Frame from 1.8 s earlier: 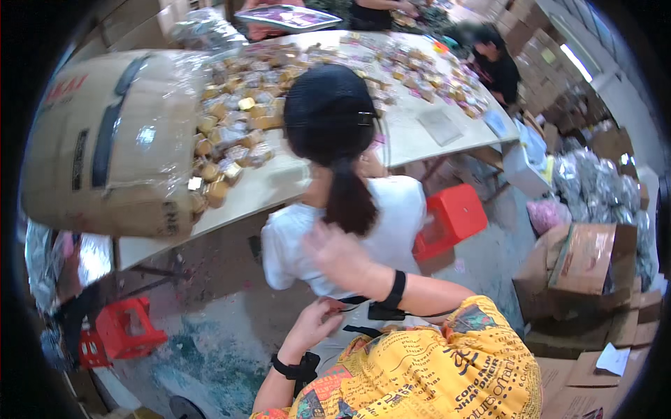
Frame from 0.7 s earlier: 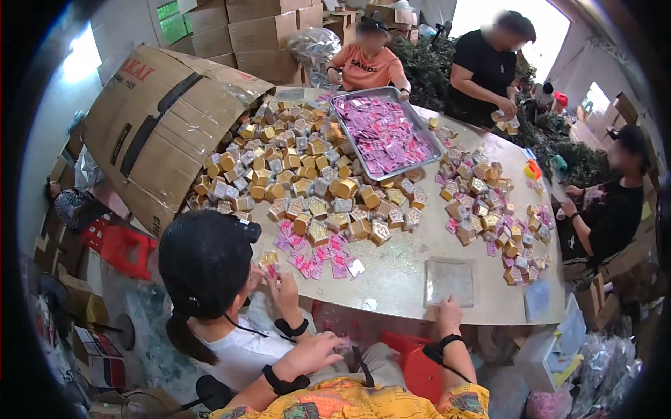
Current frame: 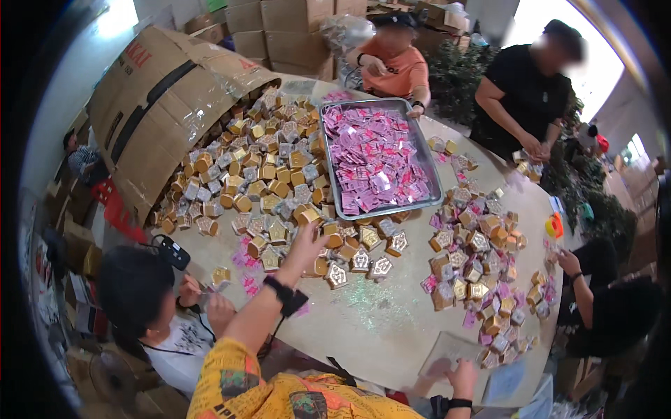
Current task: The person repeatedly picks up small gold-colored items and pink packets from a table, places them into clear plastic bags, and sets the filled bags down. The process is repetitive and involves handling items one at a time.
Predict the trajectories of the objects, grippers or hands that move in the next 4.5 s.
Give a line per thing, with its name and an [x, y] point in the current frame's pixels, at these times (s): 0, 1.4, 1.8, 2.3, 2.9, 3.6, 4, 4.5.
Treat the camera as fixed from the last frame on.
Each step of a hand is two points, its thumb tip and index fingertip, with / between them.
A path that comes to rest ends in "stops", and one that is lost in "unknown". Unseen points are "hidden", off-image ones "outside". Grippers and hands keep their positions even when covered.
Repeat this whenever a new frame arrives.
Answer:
metal tray: [377, 157] [381, 210] [344, 264] [339, 283] [311, 270] [308, 277] [347, 299] [357, 305]
handful of pink packets: hidden hidden hidden [335, 286] [440, 283] [402, 321] hidden hidden
left hand: [325, 236]/[316, 222] [331, 249]/[333, 244] [288, 297]/[289, 290] [297, 308]/[298, 296] [268, 300]/[270, 296] [267, 310]/[269, 306] [299, 327]/[302, 321] [307, 330]/[310, 325]
right hand: [446, 373]/[460, 363] [436, 305]/[458, 270] [339, 306]/[366, 258] [337, 296]/[346, 275] [434, 303]/[448, 279] [400, 305]/[431, 280] [341, 277]/[377, 245] [347, 286]/[364, 262]

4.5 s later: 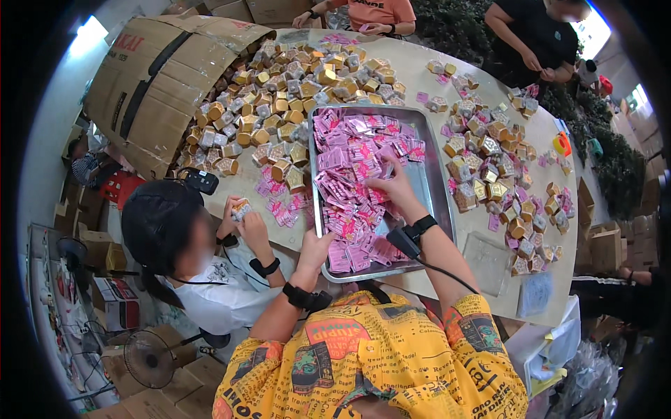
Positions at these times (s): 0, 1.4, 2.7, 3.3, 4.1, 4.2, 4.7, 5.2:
metal tray: [380, 191] [353, 189] [426, 158] [431, 159] [403, 157] [400, 158] [372, 148] [312, 132]
handful of pink packets: [375, 171] [430, 166] hidden hidden hidden hidden [421, 236] hidden
handful of pink packets: hidden hidden hidden hidden [376, 173] [378, 172] [429, 158] [418, 206]
left hand: [334, 234]/[337, 229] [306, 234]/[306, 234] [368, 191]/[366, 186] [381, 179]/[381, 184] [361, 191]/[363, 203] [357, 193]/[360, 205] [325, 183]/[329, 194] [265, 167]/[278, 178]
right hand: [368, 182]/[380, 161] [436, 156]/[440, 145] [476, 188]/[474, 188] [426, 189]/[453, 155] [382, 186]/[381, 161] [383, 182]/[383, 161] [438, 158]/[439, 144] [417, 207]/[420, 197]

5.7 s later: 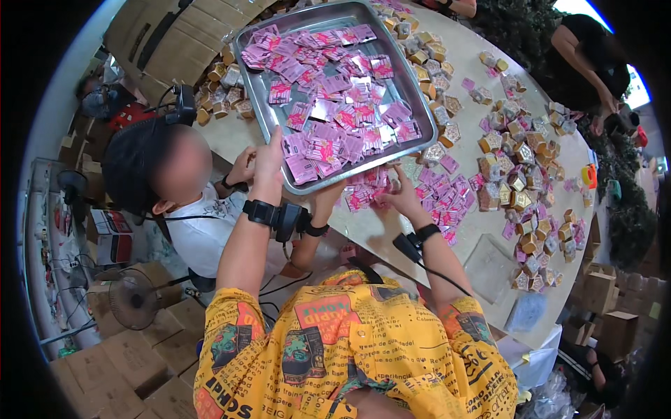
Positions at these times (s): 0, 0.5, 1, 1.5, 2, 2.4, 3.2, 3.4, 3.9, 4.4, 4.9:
metal tray: [333, 94] [409, 117] [443, 132] [449, 132] [438, 125] [390, 100] [373, 102] [402, 116] [441, 132] [452, 139] [394, 107]
handful of pink packets: [371, 189] hidden hidden hidden hidden [339, 180] [339, 180] [339, 180] [339, 180] [339, 180] hidden
handful of pink packets: hidden hidden [426, 165] [426, 166] [451, 168] [505, 184] [434, 193] hidden hidden hidden hidden
handful of pink packets: hidden hidden hidden hidden hidden hidden hidden hidden [403, 141] [414, 144] [493, 158]
left hand: [280, 122]/[290, 136] [352, 140]/[355, 153] [397, 147]/[396, 167] [404, 148]/[401, 170] [392, 143]/[392, 166] [334, 118]/[342, 138] [321, 125]/[321, 146] [351, 141]/[350, 157] [389, 152]/[385, 168] [401, 152]/[394, 169] [348, 125]/[349, 143]
right hand: [384, 192]/[399, 167] [419, 160]/[451, 126] [416, 190]/[445, 150] [418, 179]/[432, 156] [449, 171]/[457, 151] [501, 187]/[508, 169] [436, 161]/[457, 144] [420, 136]/[458, 111] [393, 153]/[420, 126] [409, 153]/[417, 129] [488, 169]/[495, 150]

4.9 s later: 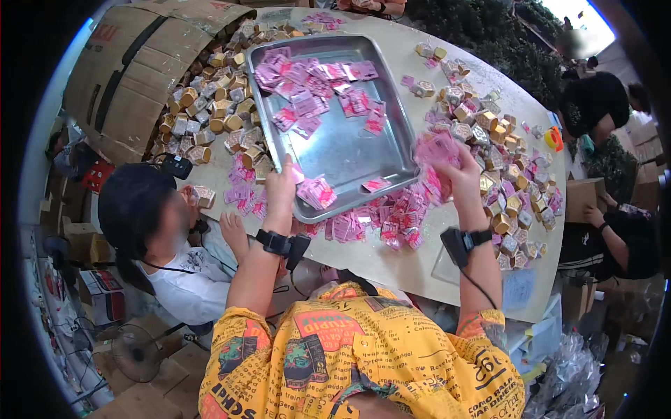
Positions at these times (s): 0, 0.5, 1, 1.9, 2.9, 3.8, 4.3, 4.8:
metal tray: [330, 126] [327, 118] [359, 119] [307, 37] [278, 59] stops
handful of pink packets: [437, 153] [401, 214] hidden hidden hidden hidden hidden hidden
handful of pink packets: [362, 108] [362, 108] [390, 151] [412, 208] hidden hidden hidden hidden
left hand: [290, 153]/[296, 170] [279, 159]/[281, 168] [305, 154]/[307, 160] [271, 51]/[273, 65] [260, 75]/[255, 79] [334, 241]/[343, 218] [343, 242]/[346, 221] [377, 255]/[380, 247]
right hand: [436, 165]/[441, 143] [404, 179]/[414, 143] [403, 151]/[396, 137] [414, 226]/[414, 210] [406, 224]/[415, 192] [388, 212]/[393, 195] [428, 271]/[431, 270] [463, 256]/[465, 254]

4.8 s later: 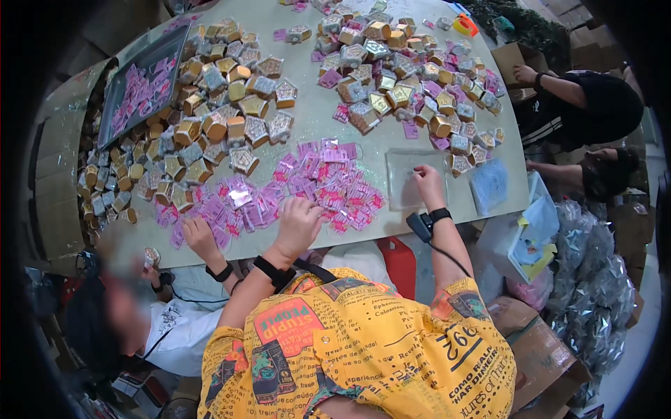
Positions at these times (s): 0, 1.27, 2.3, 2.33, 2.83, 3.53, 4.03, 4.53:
clear plastic bag: [415, 178] [420, 171] hidden hidden hidden hidden hidden [338, 168]
pink packet: hidden [329, 136] hidden hidden hidden hidden hidden [329, 164]
left hand: [319, 220]/[318, 211] [329, 146]/[328, 149] [338, 165]/[335, 165] [336, 165]/[333, 167] [336, 167]/[329, 167] [341, 168]/[335, 166] [339, 175]/[337, 174] [338, 177]/[340, 176]
right hand: [414, 175]/[416, 171] [427, 169]/[424, 166] [344, 156]/[338, 155] [342, 157]/[337, 156] [343, 155]/[334, 152] [347, 156]/[340, 150] [351, 169]/[349, 172] [350, 176]/[346, 174]

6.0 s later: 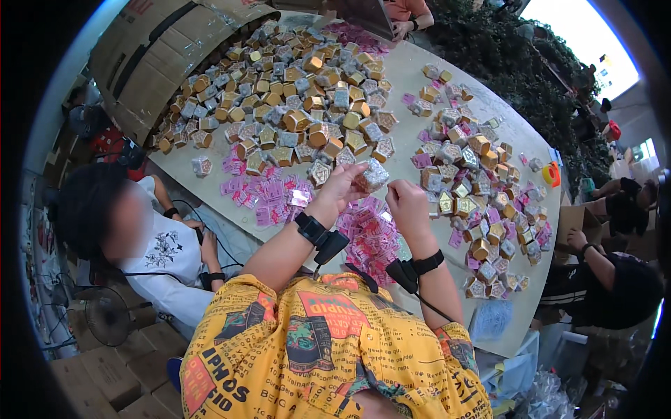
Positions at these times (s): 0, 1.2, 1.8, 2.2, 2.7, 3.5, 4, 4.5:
small gold house-shaped item: [372, 176] [371, 179] [369, 195] [384, 207] hidden hidden hidden hidden
clear plastic bag: [382, 184] [380, 185] [375, 202] [390, 208] hidden hidden hidden hidden
left hand: [365, 162]/[363, 166] [371, 176]/[354, 165] [368, 187]/[358, 180] [375, 194]/[367, 193] [358, 216]/[352, 207] [361, 201]/[362, 203] [378, 206]/[374, 208] [379, 205]/[374, 207]
right hand: [390, 189]/[393, 188] [391, 198]/[395, 201] [387, 212]/[385, 215] [403, 214]/[402, 220] [454, 260]/[459, 255] [427, 283]/[428, 280] [437, 282]/[441, 279] [439, 279]/[441, 279]

